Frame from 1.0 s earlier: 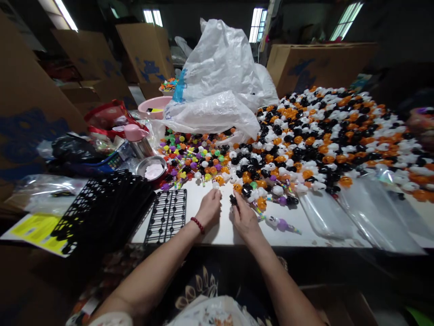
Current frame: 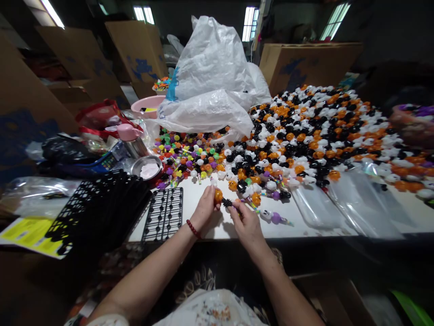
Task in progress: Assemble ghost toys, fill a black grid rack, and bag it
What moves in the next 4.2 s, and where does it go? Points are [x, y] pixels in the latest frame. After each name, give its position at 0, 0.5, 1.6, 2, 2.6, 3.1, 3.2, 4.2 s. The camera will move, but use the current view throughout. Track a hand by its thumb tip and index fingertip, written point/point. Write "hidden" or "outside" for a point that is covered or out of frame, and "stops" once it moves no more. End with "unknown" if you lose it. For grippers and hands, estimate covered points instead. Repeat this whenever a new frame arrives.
white toy stem: hidden hidden [219, 181] [214, 182] [242, 220] [243, 231] [245, 232] [259, 216]
left hand: [215, 184]/[219, 192] [219, 193]/[225, 199] [205, 184]/[206, 184] [208, 169]/[204, 166] [208, 174]/[209, 170] [234, 160]/[232, 157] [231, 164]/[230, 158] [233, 187]/[233, 192]
right hand: [232, 207]/[229, 207] [232, 211]/[230, 212] [224, 181]/[224, 181] [219, 182]/[219, 178] [241, 217]/[240, 217] [242, 232]/[245, 235] [244, 231]/[247, 235] [257, 217]/[253, 213]

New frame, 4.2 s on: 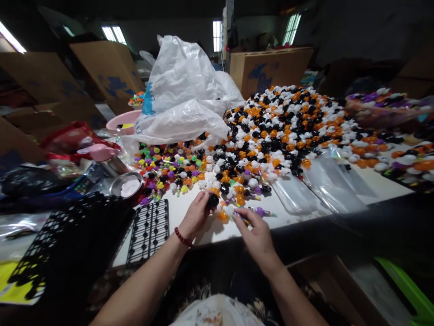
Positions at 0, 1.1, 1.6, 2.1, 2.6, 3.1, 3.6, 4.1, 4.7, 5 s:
white toy stem: [238, 215] [226, 231] hidden hidden hidden hidden hidden hidden hidden hidden
black toy head: [213, 201] [220, 228] hidden hidden hidden hidden hidden hidden hidden hidden
orange pumpkin head: hidden hidden hidden [170, 218] [166, 221] [190, 221] [196, 226] [197, 220] [198, 227] hidden
black toy stem: hidden hidden hidden [176, 185] [184, 198] [198, 220] [201, 226] [206, 221] [206, 230] hidden
left hand: [211, 191]/[214, 196] [216, 215]/[223, 219] [215, 197]/[218, 193] [165, 209]/[169, 213] [159, 210]/[166, 218] [186, 210]/[190, 218] [195, 214]/[196, 225] [195, 208]/[197, 216] [199, 211]/[200, 226] [189, 204]/[194, 213]
right hand: [236, 216]/[233, 213] [224, 229]/[222, 231] [246, 194]/[247, 188] [176, 195]/[176, 196] [188, 201]/[185, 195] [204, 220]/[201, 218] [202, 223]/[201, 224] [208, 219]/[204, 213] [203, 233]/[206, 246] [231, 199]/[229, 194]

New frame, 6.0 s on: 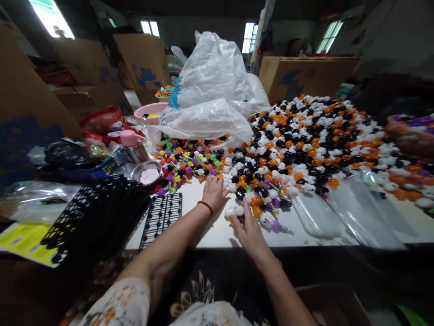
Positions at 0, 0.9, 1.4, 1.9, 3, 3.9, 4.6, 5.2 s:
white toy stem: [239, 211] [235, 223] [235, 226] hidden hidden hidden hidden hidden
yellow toy stem: hidden [211, 189] [211, 189] [211, 187] [296, 222] [287, 197] [242, 234] [244, 242]
white ghost head: hidden hidden hidden hidden hidden [218, 214] [231, 236] [235, 243]
left hand: [228, 189]/[224, 185] [226, 226]/[228, 218] [233, 229]/[235, 230] [214, 190]/[211, 183] [227, 193]/[228, 183] [221, 206]/[219, 208] [236, 249]/[239, 228] [234, 242]/[237, 240]
right hand: [236, 216]/[240, 198] [242, 225]/[235, 219] [237, 228]/[234, 228] [261, 198]/[262, 188] [291, 226]/[293, 218] [288, 201]/[284, 198] [250, 238]/[244, 228] [251, 244]/[244, 238]

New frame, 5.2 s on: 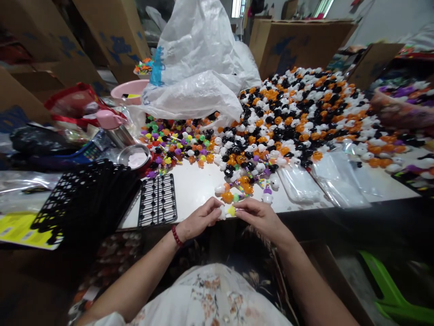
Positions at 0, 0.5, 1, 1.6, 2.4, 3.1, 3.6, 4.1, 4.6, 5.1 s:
yellow toy stem: [232, 211] [226, 208] [253, 193] [282, 177] stops
orange toy stem: hidden hidden [208, 158] [213, 183] [220, 190] [227, 197] [229, 201] [227, 212] [226, 209] hidden
orange pumpkin head: hidden hidden hidden hidden hidden [216, 194] [221, 202] [223, 211] [217, 207] hidden
left hand: [222, 211]/[225, 210] [218, 201]/[220, 210] [206, 166]/[205, 160] [203, 171]/[204, 175] [211, 162]/[211, 157] [214, 185]/[214, 189] [222, 193]/[221, 200] [223, 202]/[221, 207] [217, 197]/[216, 207] [205, 187]/[205, 192]
right hand: [237, 212]/[232, 208] [231, 205]/[227, 205] [234, 183]/[231, 179] [218, 187]/[212, 180] unknown

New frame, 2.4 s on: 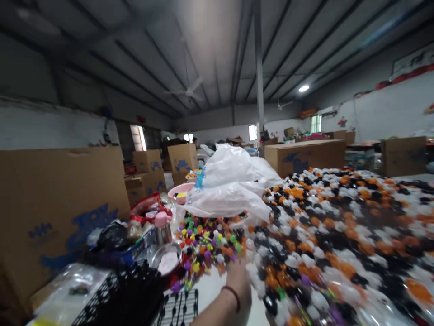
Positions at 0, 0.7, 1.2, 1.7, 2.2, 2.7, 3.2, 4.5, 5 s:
left hand: [247, 273]/[248, 264] [255, 324]/outside outside outside outside [243, 323]/outside [237, 318]/[238, 320] unknown

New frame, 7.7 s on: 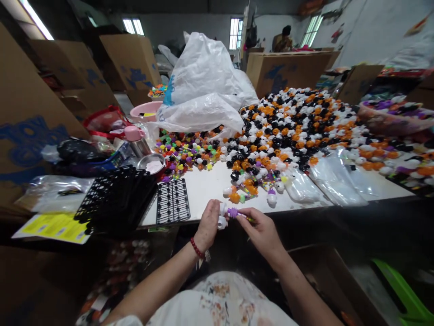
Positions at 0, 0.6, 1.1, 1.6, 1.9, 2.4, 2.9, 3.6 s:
purple toy stem: [233, 213] [234, 218] [263, 167] hidden hidden hidden hidden hidden
white ghost head: [222, 222] [227, 230] [211, 231] [203, 215] [200, 208] [196, 200] [211, 207] [214, 212]
yellow toy stem: [210, 167] [210, 167] [210, 167] [210, 167] [209, 163] [210, 194] [219, 204] [218, 213]
left hand: [219, 200]/[223, 206] [226, 205]/[227, 215] [209, 223]/[214, 210] unknown
right hand: [239, 216]/[236, 214] [236, 218]/[234, 220] [263, 174]/[265, 169] [213, 170]/[208, 164] [207, 168]/[205, 165] [213, 194]/[211, 191] [223, 205]/[219, 202] [217, 211]/[217, 214]

